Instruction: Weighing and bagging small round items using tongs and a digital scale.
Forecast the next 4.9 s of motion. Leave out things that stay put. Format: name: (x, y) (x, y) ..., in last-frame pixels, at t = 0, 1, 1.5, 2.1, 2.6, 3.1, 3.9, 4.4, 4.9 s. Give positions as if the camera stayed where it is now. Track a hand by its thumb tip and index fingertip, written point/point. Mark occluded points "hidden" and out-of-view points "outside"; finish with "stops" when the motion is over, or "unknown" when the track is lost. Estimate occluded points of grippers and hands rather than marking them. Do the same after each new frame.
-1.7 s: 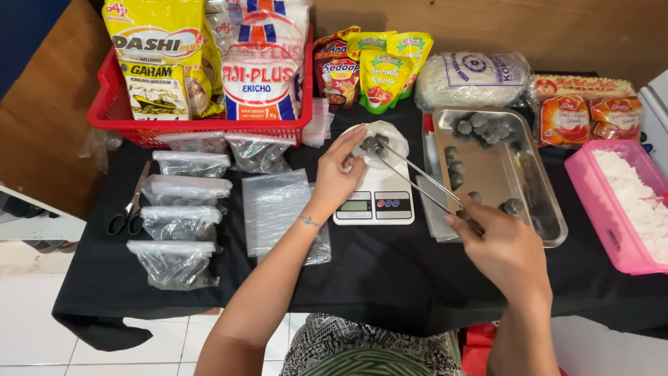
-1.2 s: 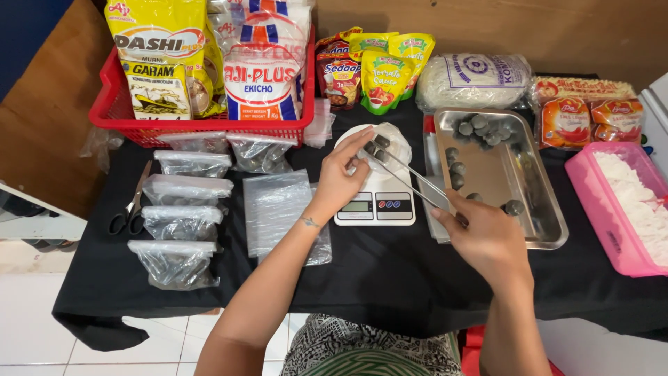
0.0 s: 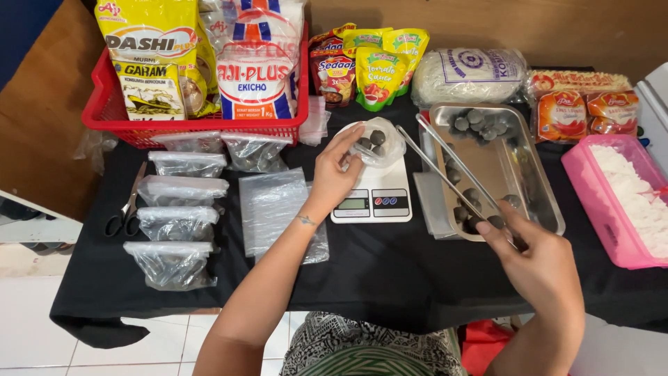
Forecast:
metal tongs: (459, 180) (472, 179) (531, 182) (562, 174) (543, 156) (539, 150) (569, 137) (562, 139) (501, 151)
small dark ball: (500, 127) (500, 127) (500, 127) (500, 127) (500, 127) (502, 128) (522, 108) (486, 91) (421, 112)
right hand: (482, 226)/(497, 204) (497, 226)/(513, 202) (545, 221)/(565, 210) (574, 206)/(595, 195) (569, 176)/(592, 170) (567, 174)/(575, 172) (583, 162)/(612, 152) (587, 170)/(606, 148) (541, 186)/(555, 151)

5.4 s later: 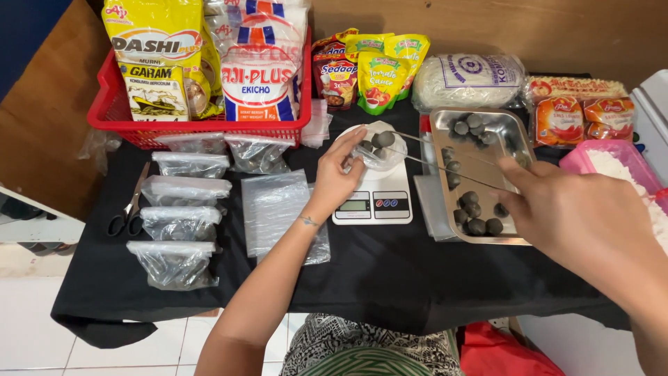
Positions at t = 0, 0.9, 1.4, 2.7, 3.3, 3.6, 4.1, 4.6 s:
metal tongs: (454, 163) (431, 155) (431, 155) (624, 149) (610, 134) stops
small dark ball: (385, 138) (376, 145) stops
right hand: (510, 191)/(508, 162) (466, 162)/(480, 166) (469, 167)/(464, 146) (596, 186)/(576, 183) (573, 185)/(556, 192) stops

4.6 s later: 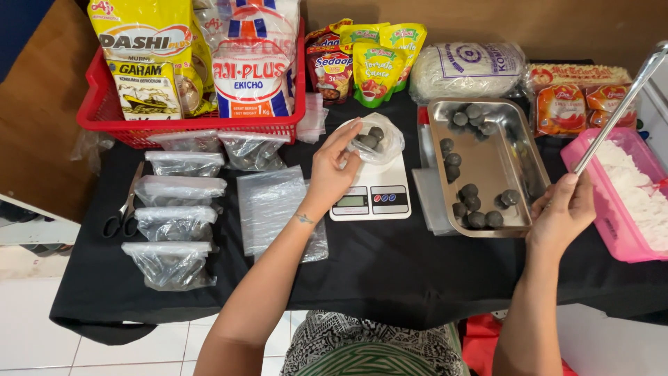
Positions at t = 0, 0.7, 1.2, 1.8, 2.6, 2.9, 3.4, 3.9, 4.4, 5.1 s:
metal tongs: (615, 120) (570, 145) (521, 170) (518, 162) (515, 161) (512, 157) (502, 144) (500, 145) (509, 142) (499, 148)
small dark ball: (486, 127) (486, 127) (486, 127) (486, 127) (486, 127) (486, 127) (486, 127) (478, 114) (478, 103) (458, 88)
right hand: (575, 174)/(558, 188) (568, 197)/(593, 186) (538, 205)/(556, 198) (530, 193)/(549, 183) (528, 192)/(545, 183) (524, 184)/(537, 173) (511, 173)/(526, 169) (510, 172)/(526, 166) (516, 171)/(530, 165) (520, 183)/(509, 186)

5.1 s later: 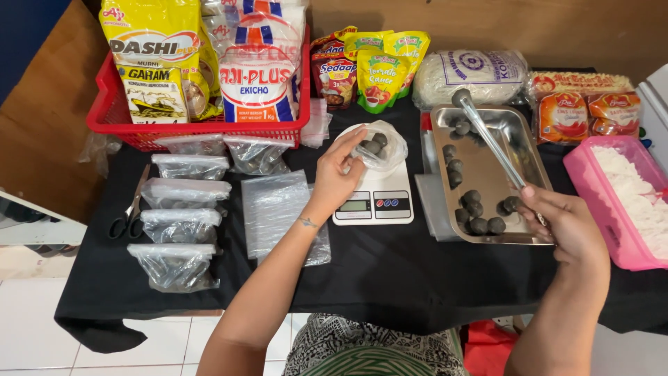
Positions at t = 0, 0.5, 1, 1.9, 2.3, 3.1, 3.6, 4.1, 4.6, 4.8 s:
metal tongs: (501, 157) (501, 156) (454, 178) (428, 181) (425, 185) (448, 185) (537, 129) (609, 173) (607, 161) (607, 161)
small dark ball: (461, 98) (459, 98) (394, 133) (380, 143) (380, 145) (371, 149) stops
right hand: (522, 191)/(511, 194) (526, 195)/(516, 200) (490, 217)/(493, 200) (454, 210)/(461, 193) (448, 208)/(456, 192) (475, 225)/(484, 199) (527, 192)/(545, 168) (554, 184)/(554, 197) (545, 183)/(552, 186) (545, 183)/(551, 188)

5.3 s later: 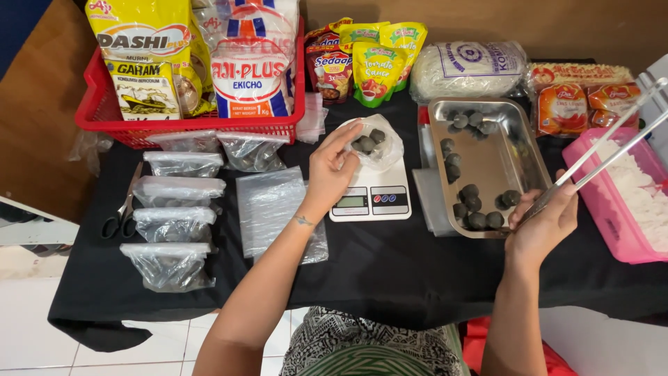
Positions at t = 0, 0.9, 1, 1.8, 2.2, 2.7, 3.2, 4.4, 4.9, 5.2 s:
metal tongs: (601, 153) (548, 156) (540, 166) (517, 167) (516, 166) (517, 164) (518, 163) (517, 156) (472, 178) (444, 187)
small dark ball: (487, 127) (487, 127) (487, 127) (487, 127) (487, 127) (489, 126) (492, 126) (470, 87) (411, 111) (380, 135)
right hand: (573, 187)/(555, 173) (548, 200)/(565, 198) (544, 201)/(565, 195) (525, 200)/(542, 194) (522, 200)/(544, 191) (523, 196)/(536, 193) (527, 196)/(539, 190) (535, 212)/(559, 193) (504, 227)/(515, 205) (480, 237)/(489, 209)

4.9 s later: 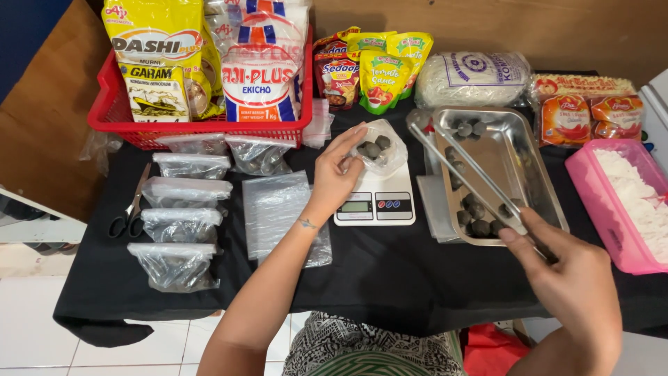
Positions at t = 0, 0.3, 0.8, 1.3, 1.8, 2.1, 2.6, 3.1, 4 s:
metal tongs: (477, 186) (449, 194) (429, 188) (414, 178) (411, 175) (416, 178) (522, 166) (572, 128) (540, 142)
small dark ball: (417, 119) (386, 142) (378, 141) (375, 138) stops
right hand: (508, 235)/(519, 213) (485, 244)/(494, 216) (456, 224)/(465, 206) (436, 213)/(453, 196) (427, 209)/(450, 196) (434, 215)/(451, 196) (515, 222)/(539, 197) (548, 176)/(539, 187) (531, 184)/(532, 182)

